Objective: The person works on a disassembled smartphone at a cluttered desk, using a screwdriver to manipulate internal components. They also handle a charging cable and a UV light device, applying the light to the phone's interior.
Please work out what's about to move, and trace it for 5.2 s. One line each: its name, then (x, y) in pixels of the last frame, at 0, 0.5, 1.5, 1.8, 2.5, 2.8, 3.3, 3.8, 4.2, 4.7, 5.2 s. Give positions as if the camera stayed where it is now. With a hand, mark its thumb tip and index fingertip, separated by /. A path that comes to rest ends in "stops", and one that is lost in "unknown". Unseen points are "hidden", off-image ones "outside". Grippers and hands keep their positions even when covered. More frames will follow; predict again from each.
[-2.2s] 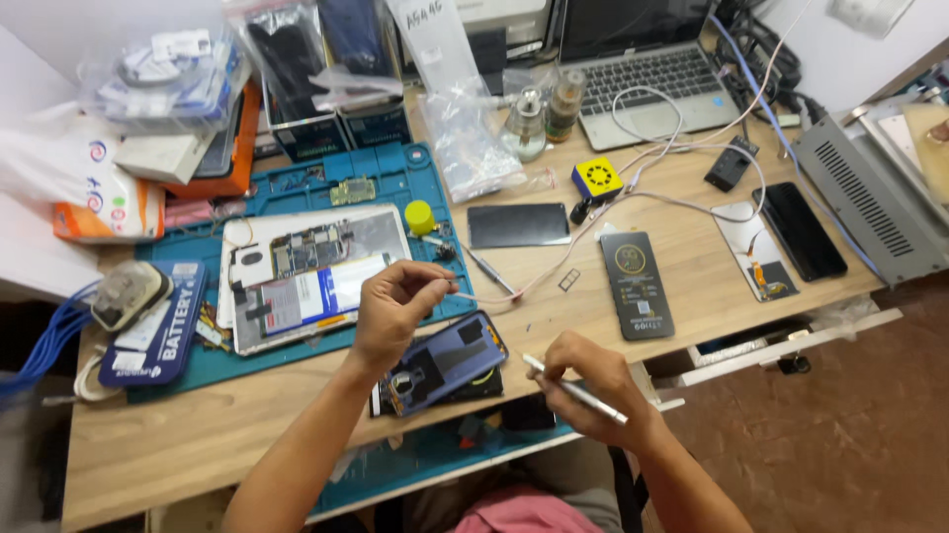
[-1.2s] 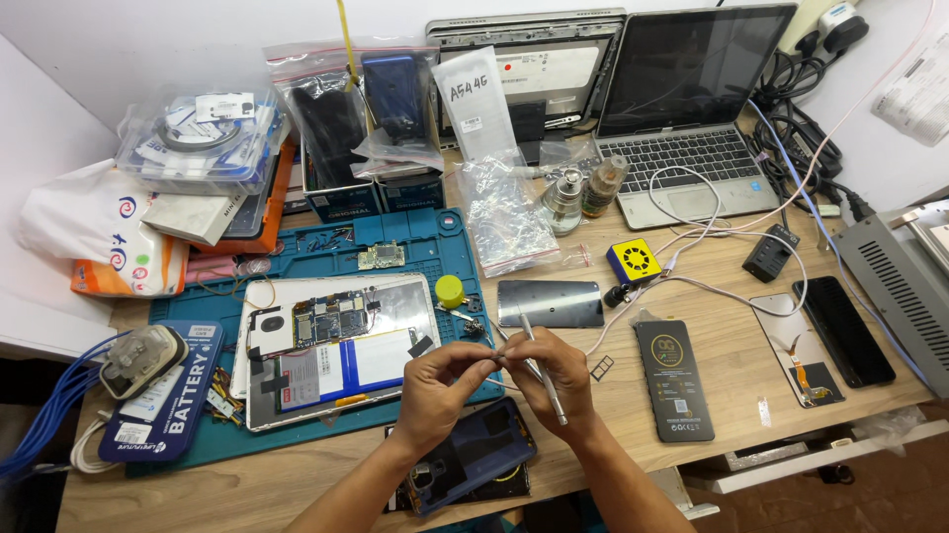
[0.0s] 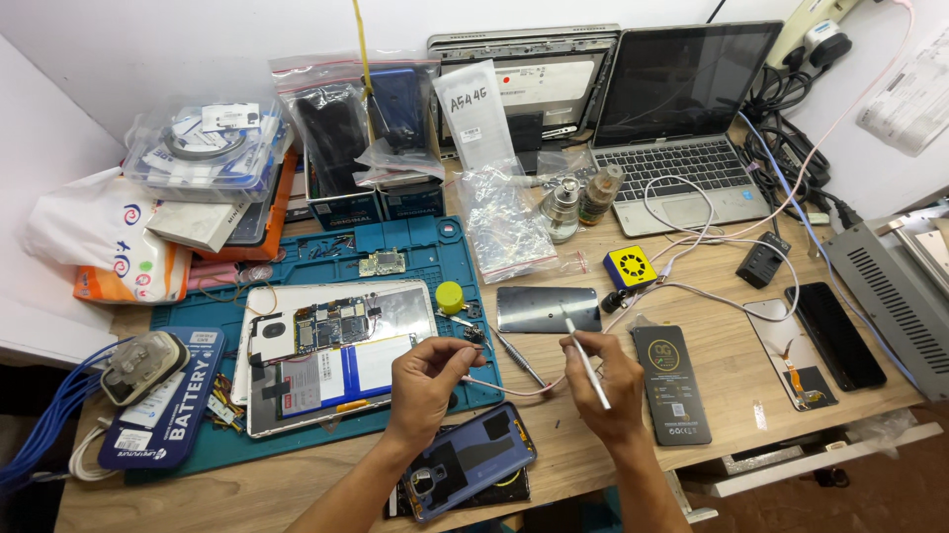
silver pen-shaped precision tool: (587, 364) (578, 369) (572, 362) (570, 361) (583, 374) (573, 411) (562, 403) (561, 400) (555, 400) stops
tiny dark phone component: (479, 346) (479, 348) (478, 349) (478, 348) (478, 352) (483, 358) (493, 388) (494, 402) (495, 418) (492, 427) (492, 431)
left hand: (471, 352)/(475, 349) (473, 354)/(474, 349) (473, 357)/(474, 350) (472, 357)/(473, 350) (474, 359)/(476, 351) (477, 366)/(481, 360) (485, 389)/(491, 383) (486, 400)/(495, 396) (487, 417)/(495, 414) (485, 423)/(494, 420) (487, 428)/(496, 425)
right hand: (570, 351)/(576, 336) (569, 361)/(562, 342) (562, 359)/(562, 343) (561, 359)/(560, 342) (566, 370)/(566, 347) (556, 408)/(543, 386) (552, 408)/(542, 397) (554, 404)/(547, 398) (550, 406)/(546, 399) (543, 409)/(540, 403) (542, 412)/(541, 406)

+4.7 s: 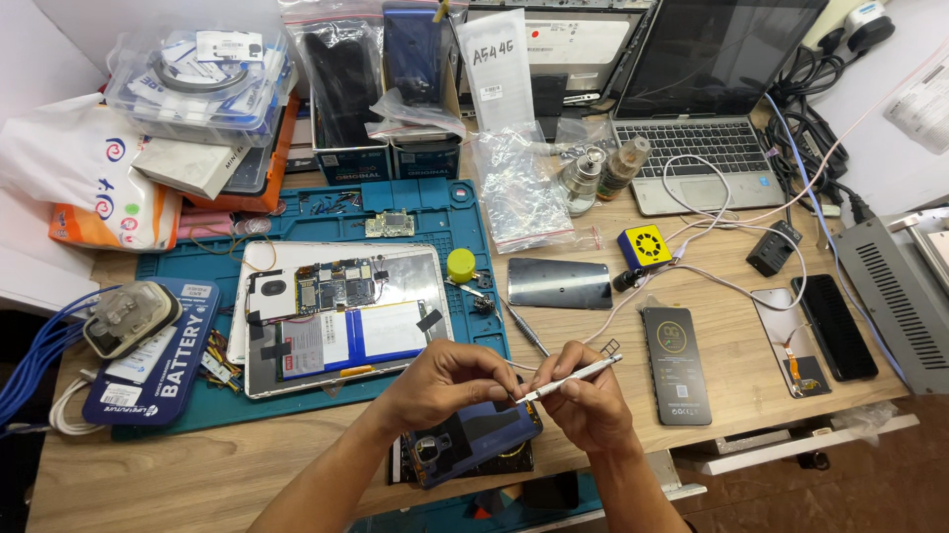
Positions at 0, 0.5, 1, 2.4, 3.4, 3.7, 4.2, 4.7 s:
silver pen-shaped precision tool: (569, 379) (569, 380) (570, 380) (578, 408) (546, 422) (546, 422) (596, 348) (558, 311)
tiny dark phone component: (515, 401) (515, 405) (515, 407) (498, 346) (496, 338) stops
left hand: (507, 396)/(516, 394) (509, 401)/(519, 399) (511, 403)/(520, 403) (494, 348)/(493, 349) (488, 343)/(490, 344) (487, 342)/(491, 343) (488, 342)/(492, 341) (491, 340)/(492, 335)
right hand: (565, 385)/(560, 379) (564, 387)/(561, 381) (564, 387)/(560, 381) (545, 394)/(554, 382) (526, 401)/(526, 397) (526, 401)/(523, 397) (594, 338)/(581, 323) (559, 311)/(550, 305)

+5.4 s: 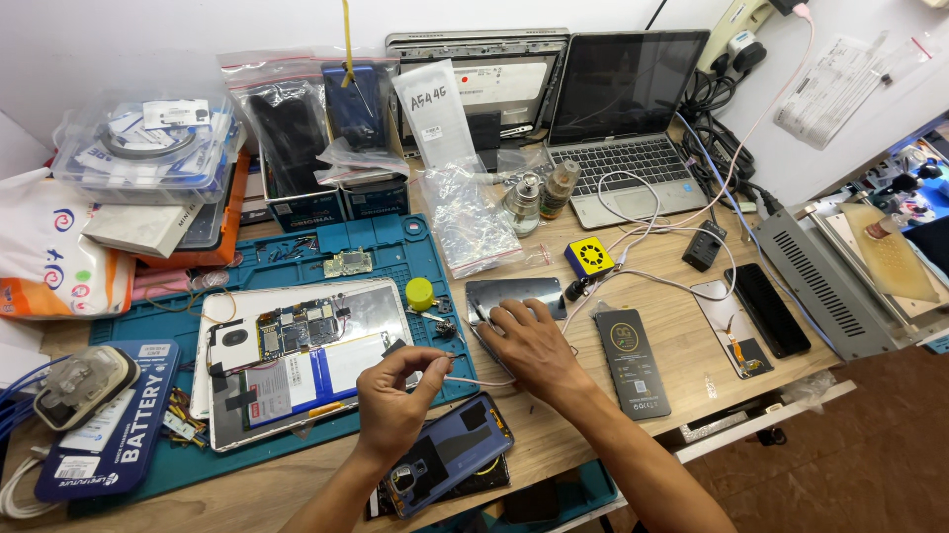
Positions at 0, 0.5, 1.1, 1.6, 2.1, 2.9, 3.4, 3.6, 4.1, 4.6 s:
yellow and blue UV lamp: (589, 258) (589, 258) (563, 248) (518, 329) (514, 332) (532, 317) (522, 353) (518, 361) (501, 359) (466, 357)
right hand: (525, 375)/(483, 324) (591, 241)/(603, 222) (554, 270)/(558, 232) (535, 330)/(513, 294) (523, 346)/(517, 285) (534, 349)/(540, 278) (509, 390)/(532, 342) (510, 396)/(529, 346) (523, 378)/(494, 320) (483, 355)/(446, 332)

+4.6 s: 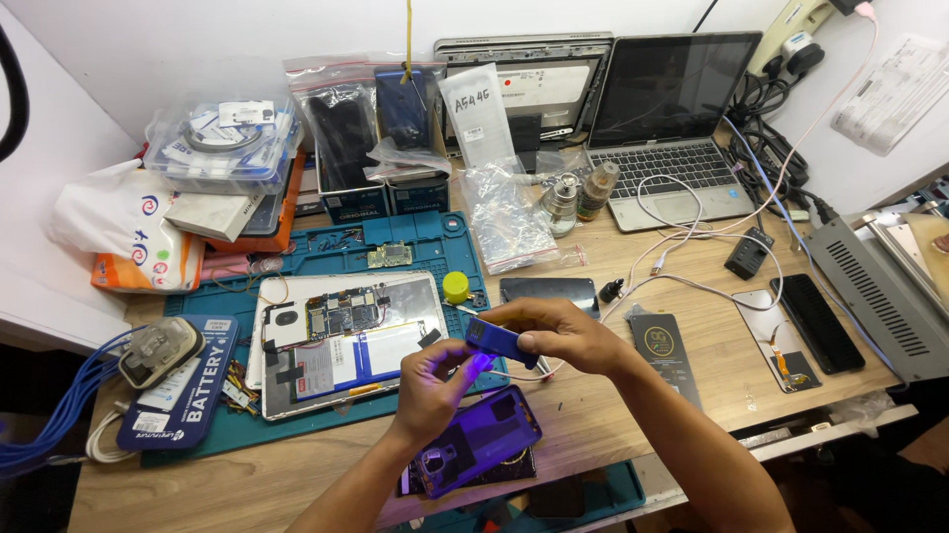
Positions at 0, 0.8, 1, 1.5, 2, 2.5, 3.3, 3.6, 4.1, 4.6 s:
right hand: (518, 341)/(483, 319) (523, 344)/(486, 306) (520, 346)/(486, 307) (519, 352)/(488, 306) (521, 354)/(490, 306) (521, 358)/(490, 307) stops

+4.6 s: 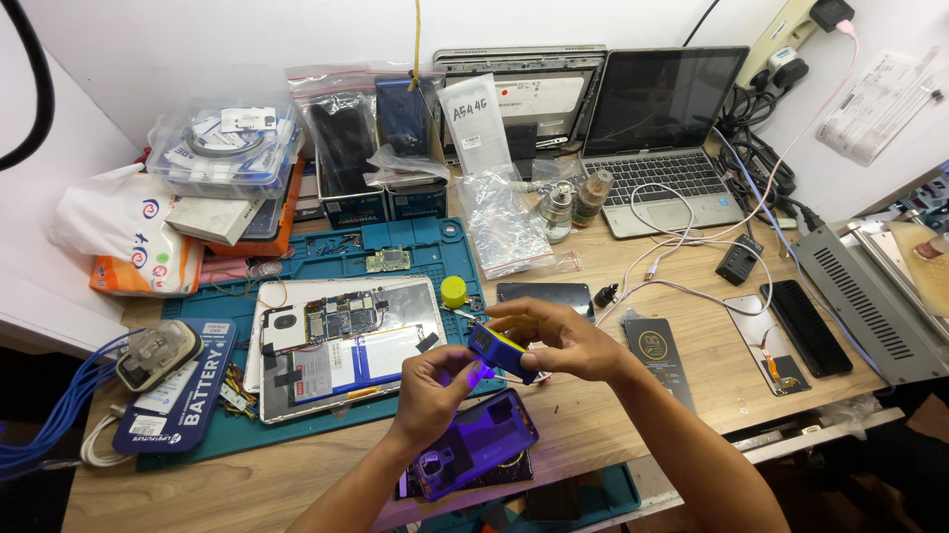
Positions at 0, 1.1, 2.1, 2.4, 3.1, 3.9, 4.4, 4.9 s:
yellow and blue UV lamp: (503, 352) (503, 353) (502, 352) (502, 352) (503, 352) (504, 356) (569, 274) (591, 252)
right hand: (522, 361)/(487, 314) (525, 362)/(489, 316) (523, 357)/(488, 314) (523, 358)/(488, 315) (522, 358)/(487, 316) (522, 363)/(486, 319) (572, 281)/(572, 248) (596, 266)/(597, 239)

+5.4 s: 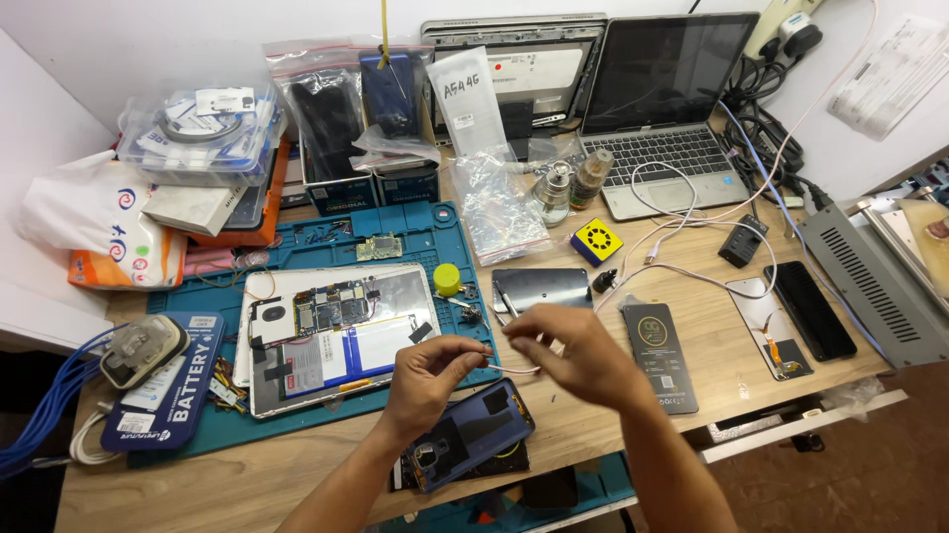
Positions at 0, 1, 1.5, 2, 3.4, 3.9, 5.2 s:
silver pen-shaped precision tool: (509, 306) (509, 306) (509, 306) (509, 306) (600, 318) (574, 334) (604, 326)
right hand: (513, 346)/(505, 335) (510, 359)/(512, 361) (505, 360)/(498, 353) (504, 363)/(507, 362) (585, 323)/(589, 292) (567, 331)/(564, 320) (595, 324)/(593, 316)

